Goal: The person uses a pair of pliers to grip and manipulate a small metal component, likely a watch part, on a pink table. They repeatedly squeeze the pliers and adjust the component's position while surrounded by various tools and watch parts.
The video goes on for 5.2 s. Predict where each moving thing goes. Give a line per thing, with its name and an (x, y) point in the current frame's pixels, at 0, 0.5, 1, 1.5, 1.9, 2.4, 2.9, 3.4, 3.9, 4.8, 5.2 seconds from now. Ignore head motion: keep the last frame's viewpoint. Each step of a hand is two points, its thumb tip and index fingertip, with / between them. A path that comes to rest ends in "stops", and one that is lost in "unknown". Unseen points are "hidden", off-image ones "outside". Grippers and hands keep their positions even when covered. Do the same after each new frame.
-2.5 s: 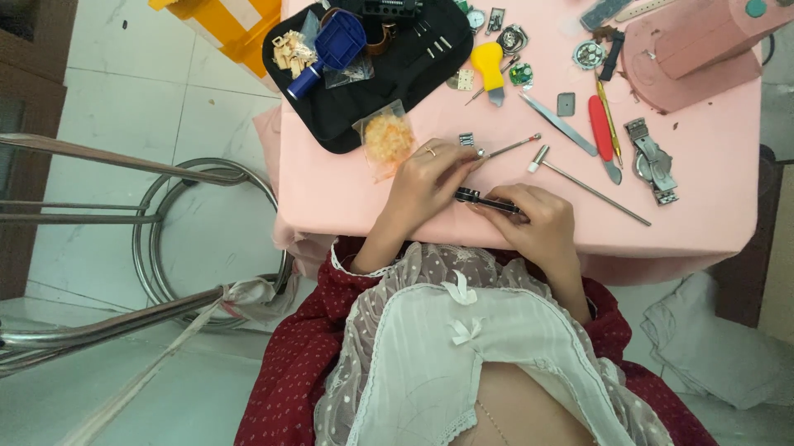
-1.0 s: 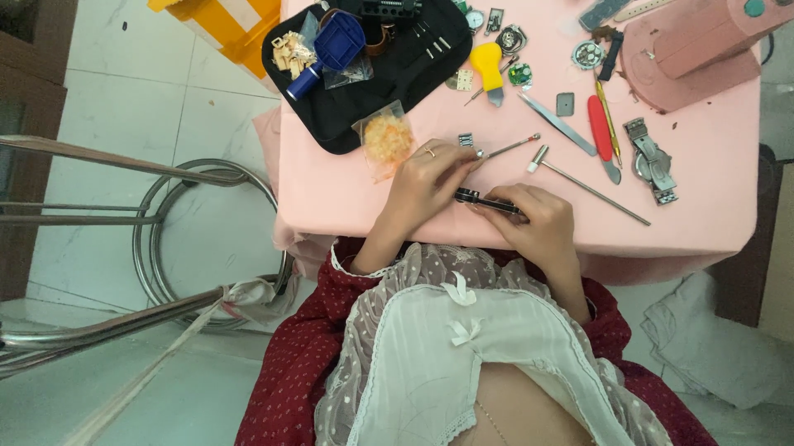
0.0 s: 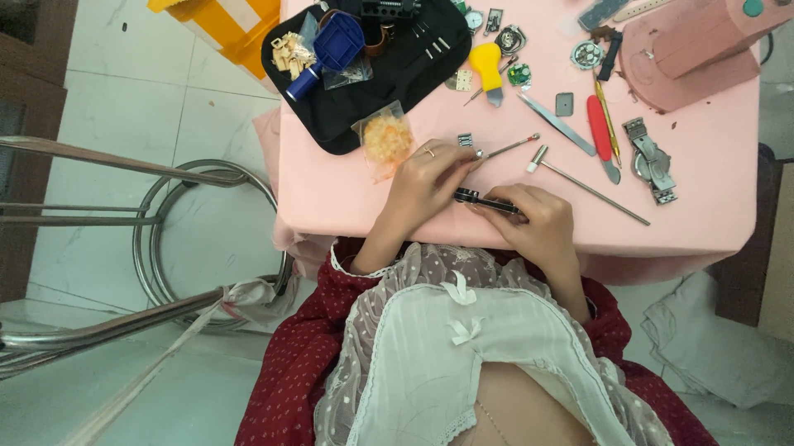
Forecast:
black metal pliers: (485, 202) (485, 202) (485, 202) (485, 202) (485, 202) (485, 202) (485, 202) (486, 202) (512, 197) (509, 162) (507, 148)
right hand: (476, 206)/(487, 196) (477, 204)/(488, 196) (477, 205)/(488, 197) (475, 205)/(488, 195) (476, 205)/(487, 196) (477, 205)/(488, 195) (477, 205)/(489, 197) (476, 204)/(489, 196) (493, 203)/(506, 187) (505, 171)/(514, 156) (511, 166)/(525, 160)

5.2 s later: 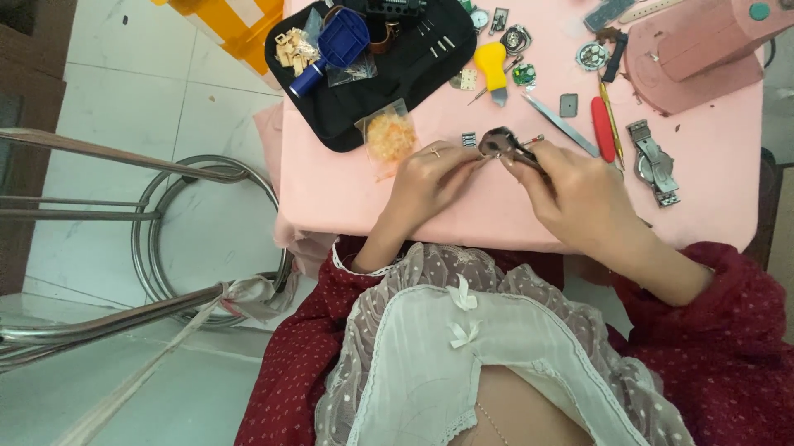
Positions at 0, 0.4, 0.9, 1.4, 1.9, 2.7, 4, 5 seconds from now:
black metal pliers: (511, 149) (498, 142) (478, 133) (482, 131) (481, 130) (478, 129) (477, 134) (471, 139)
right hand: (515, 167)/(529, 161) (503, 158)/(513, 152) (486, 143)/(504, 149) (485, 148)/(491, 121) (487, 145)/(495, 127) (487, 142)/(490, 129) (485, 147)/(491, 134) (480, 153)/(486, 138)

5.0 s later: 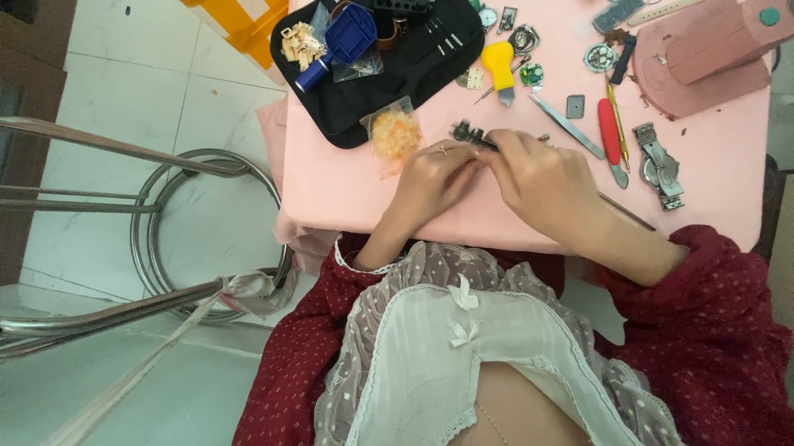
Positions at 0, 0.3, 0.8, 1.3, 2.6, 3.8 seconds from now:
black metal pliers: (479, 139) (480, 134) (479, 133) (480, 138) (470, 184) (415, 238)
small silver watch part: hidden hidden hidden hidden (492, 149) (505, 137)
right hand: (488, 153)/(494, 139) (488, 149)/(498, 136) (486, 150)/(495, 133) (487, 155)/(497, 134) (486, 183)/(484, 176) (424, 237)/(422, 218)

